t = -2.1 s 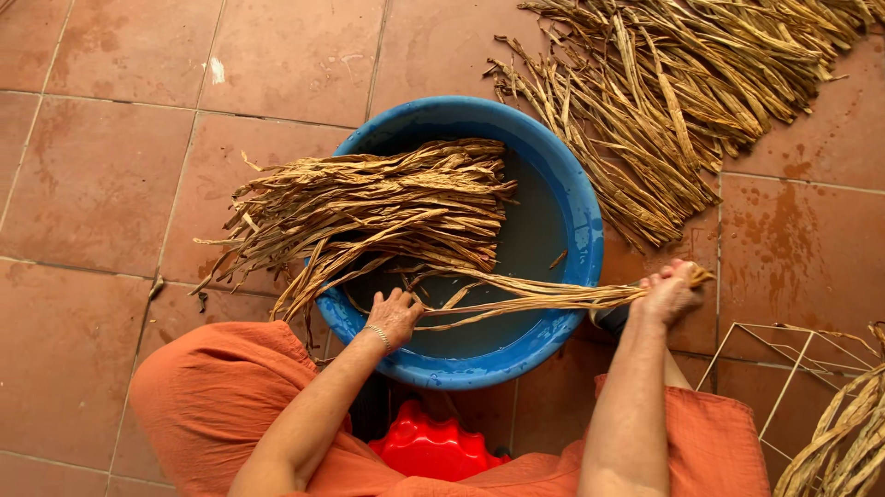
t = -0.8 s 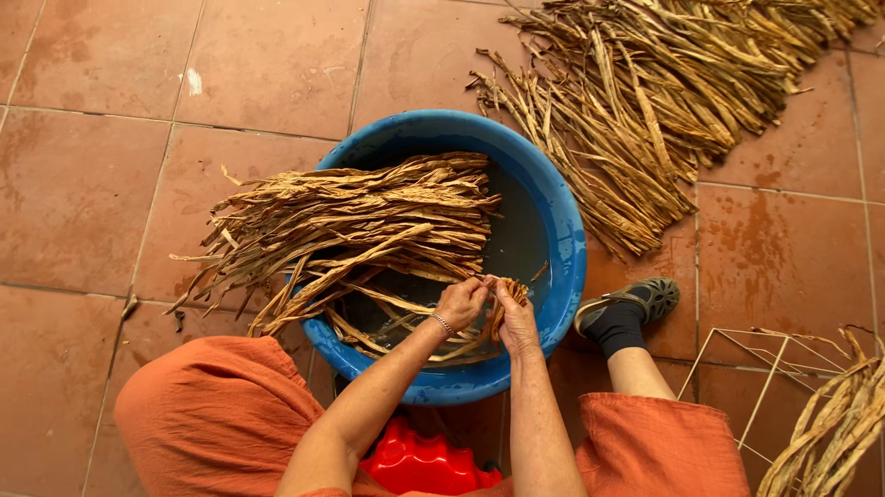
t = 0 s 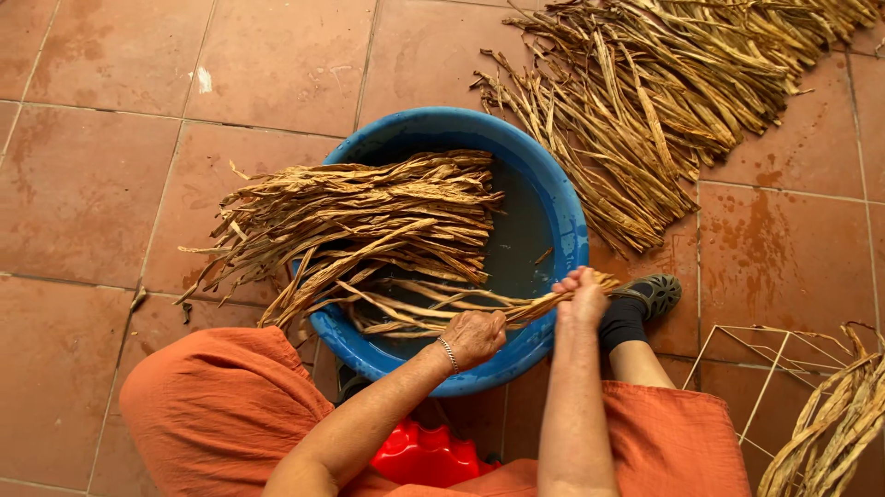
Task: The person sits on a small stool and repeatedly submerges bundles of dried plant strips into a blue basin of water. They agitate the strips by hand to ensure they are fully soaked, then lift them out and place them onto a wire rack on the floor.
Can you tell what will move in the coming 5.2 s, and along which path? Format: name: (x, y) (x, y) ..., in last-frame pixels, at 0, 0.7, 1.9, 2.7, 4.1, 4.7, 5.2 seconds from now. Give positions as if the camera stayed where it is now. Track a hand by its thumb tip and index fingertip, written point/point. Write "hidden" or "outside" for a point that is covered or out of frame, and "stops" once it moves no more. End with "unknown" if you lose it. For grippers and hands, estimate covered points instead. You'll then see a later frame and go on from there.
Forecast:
small bundle of dried plant strips: (484, 309) (541, 300) (462, 340) (477, 312) (504, 229) (424, 352) (432, 355)
left hand: (502, 327)/(495, 327) (428, 341)/(426, 337) (466, 250)/(464, 254) (500, 337)/(491, 338) (496, 254)/(496, 249) (445, 308)/(431, 299) (441, 322)/(441, 293)
right hand: (590, 259)/(581, 263) (679, 264)/(670, 267) (513, 263)/(506, 262) (592, 251)/(583, 258) (580, 31)/(558, 35) (491, 287)/(488, 292) (502, 295)/(499, 299)

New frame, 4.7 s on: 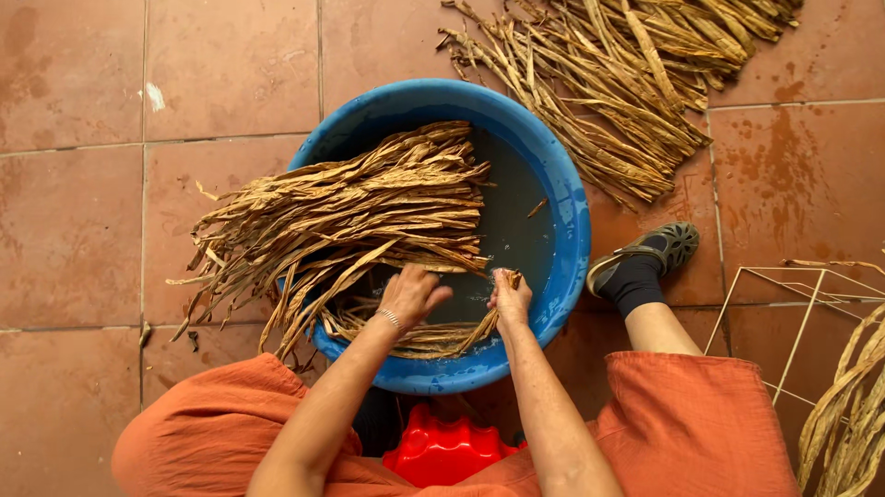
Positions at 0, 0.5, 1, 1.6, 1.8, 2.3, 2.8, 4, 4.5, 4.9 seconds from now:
small bundle of dried plant strips: (436, 340) (445, 340) (445, 338) (423, 321) (420, 321) (430, 321) (516, 288) (460, 336) (440, 327) (489, 292)
left hand: (450, 293)/(435, 285) (449, 305)/(444, 275) (452, 291)/(438, 283) (505, 261)/(505, 266) (511, 269)/(507, 274) (508, 281)/(500, 287) (478, 337)/(471, 343) (435, 270)/(435, 274) (486, 273)/(485, 278) (502, 315)/(494, 319)
right hand: (495, 262)/(492, 267) (507, 269)/(505, 273) (503, 272)/(501, 270) (513, 260)/(502, 254) (517, 258)/(506, 257) (538, 233)/(530, 238) (641, 215)/(632, 217) (482, 266)/(474, 263) (491, 260)/(483, 262) (600, 231)/(589, 237)

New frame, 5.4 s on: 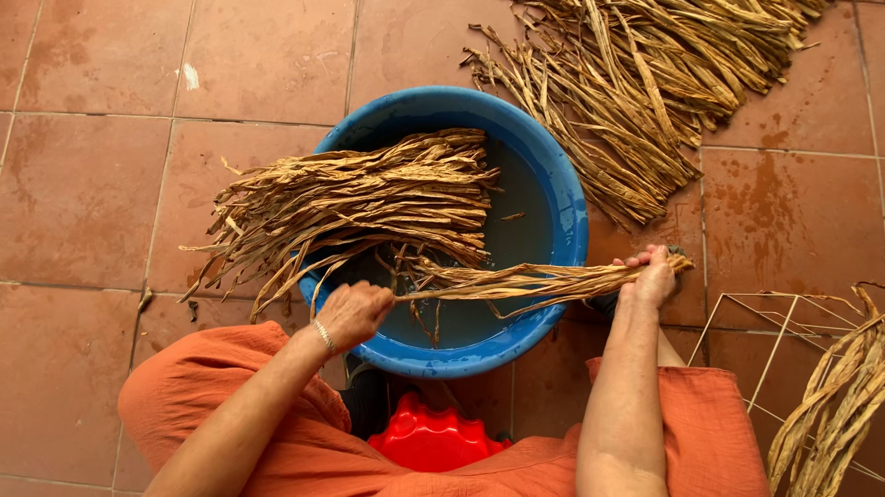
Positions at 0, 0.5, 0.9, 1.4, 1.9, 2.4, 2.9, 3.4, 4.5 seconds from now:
small bundle of dried plant strips: (532, 283) (473, 319) (432, 342) (439, 330) (462, 322) (437, 345) (444, 346) (443, 342) (431, 308)
left hand: (385, 307)/(380, 312) (431, 331)/(428, 297) (425, 290)/(425, 279) (392, 210)/(398, 219) (374, 230)/(377, 210) (429, 323)/(414, 316) (437, 269)/(452, 245) (456, 269)/(459, 266) (518, 263)/(517, 260)
right hand: (666, 241)/(653, 245) (544, 249)/(546, 248) (469, 283)/(483, 280) (514, 265)/(509, 271) (525, 261)/(528, 261) (474, 277)/(476, 279) (481, 289)/(483, 290) (488, 279)/(485, 280) (522, 255)/(514, 254)

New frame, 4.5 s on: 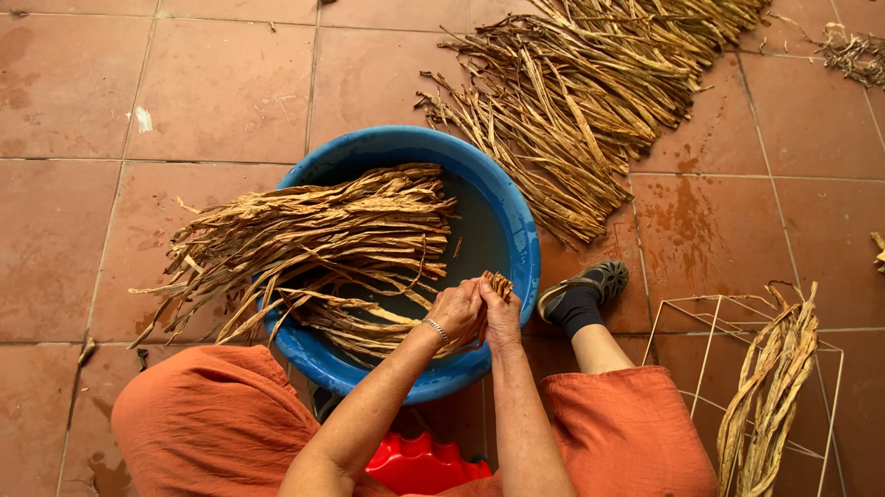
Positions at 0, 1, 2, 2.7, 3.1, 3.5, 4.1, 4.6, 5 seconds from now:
small bundle of dried plant strips: (398, 335) (483, 308) (419, 356) (398, 324) (441, 309) (471, 306) (488, 296) (412, 367) (410, 355)
left hand: (480, 285)/(478, 284) (383, 345)/(379, 346) (437, 301)/(432, 303) (484, 280)/(479, 276) (491, 318)/(483, 319) (441, 337)/(436, 337) (375, 344)/(377, 338) (411, 275)/(414, 265) (385, 263)/(382, 268)
right hand: (483, 278)/(476, 278) (592, 263)/(585, 268) (449, 291)/(453, 291) (495, 254)/(488, 257) (553, 250)/(547, 260) (571, 249)/(568, 258) (591, 236)/(590, 244) (444, 298)/(453, 293) (461, 271)/(457, 275)

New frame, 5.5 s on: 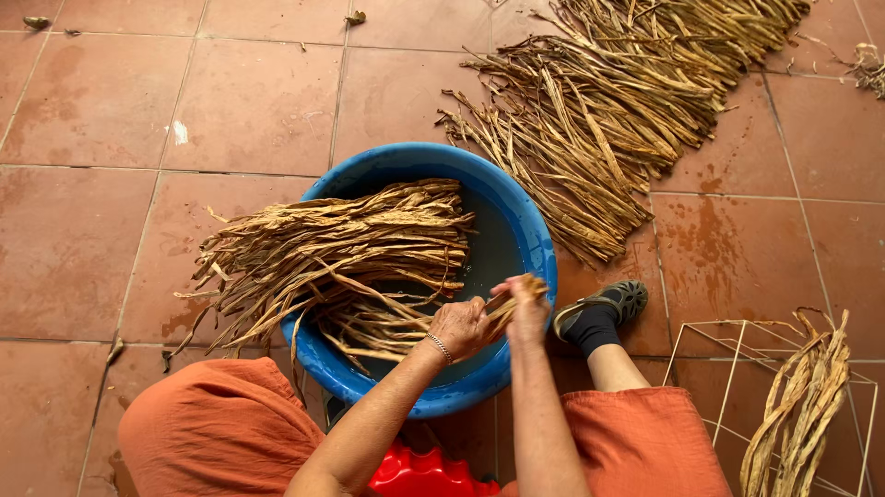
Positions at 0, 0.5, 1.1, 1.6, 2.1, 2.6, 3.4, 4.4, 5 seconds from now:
small bundle of dried plant strips: (415, 334) (478, 331) (462, 326) (464, 339) (450, 301) (426, 315) (432, 330) (453, 254) (405, 275)
left hand: (482, 313)/(478, 311) (422, 341)/(419, 342) (436, 340)/(438, 298) (459, 363)/(460, 303) (470, 318)/(453, 261) (472, 287)/(465, 278) (497, 279)/(491, 279) (444, 102)/(434, 153) (421, 203)/(412, 184)
right hand: (517, 278)/(515, 279) (583, 276)/(580, 280) (546, 262)/(544, 268) (478, 294)/(481, 299) (454, 269)/(448, 278) (715, 91)/(757, 39) (498, 287)/(511, 237) (430, 307)/(434, 311) (453, 316)/(457, 312)

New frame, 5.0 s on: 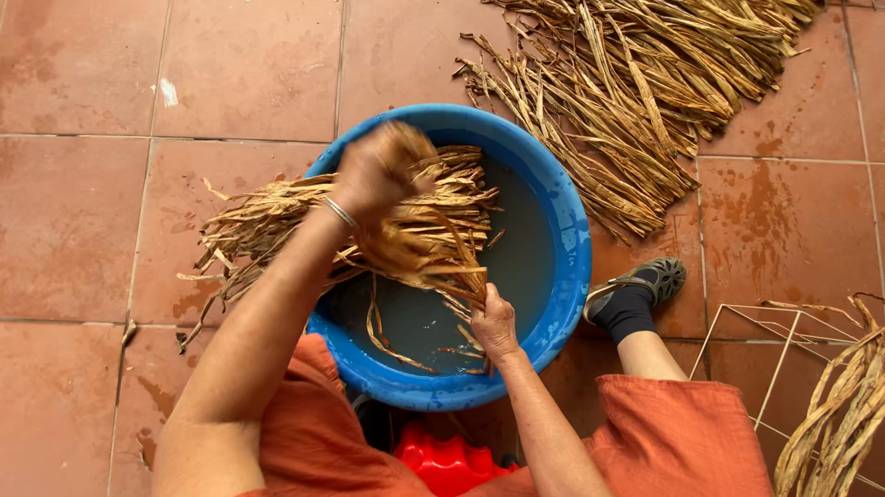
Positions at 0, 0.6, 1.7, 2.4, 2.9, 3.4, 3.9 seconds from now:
small bundle of dried plant strips: (422, 255) (393, 294) (435, 356) (404, 329) (436, 280) (411, 217) (422, 244)
left hand: (441, 181)/(430, 159) (429, 321)/(435, 310) (447, 375)/(439, 367) (446, 344)/(445, 339) (467, 308)/(464, 304) (460, 237)/(453, 233) (456, 136)/(446, 134)
right hand: (472, 294)/(477, 289) (446, 322)/(446, 313) (469, 287)/(482, 298) (470, 338)/(475, 304) (431, 298)/(426, 254) (443, 266)/(443, 233) (430, 257)/(430, 240)

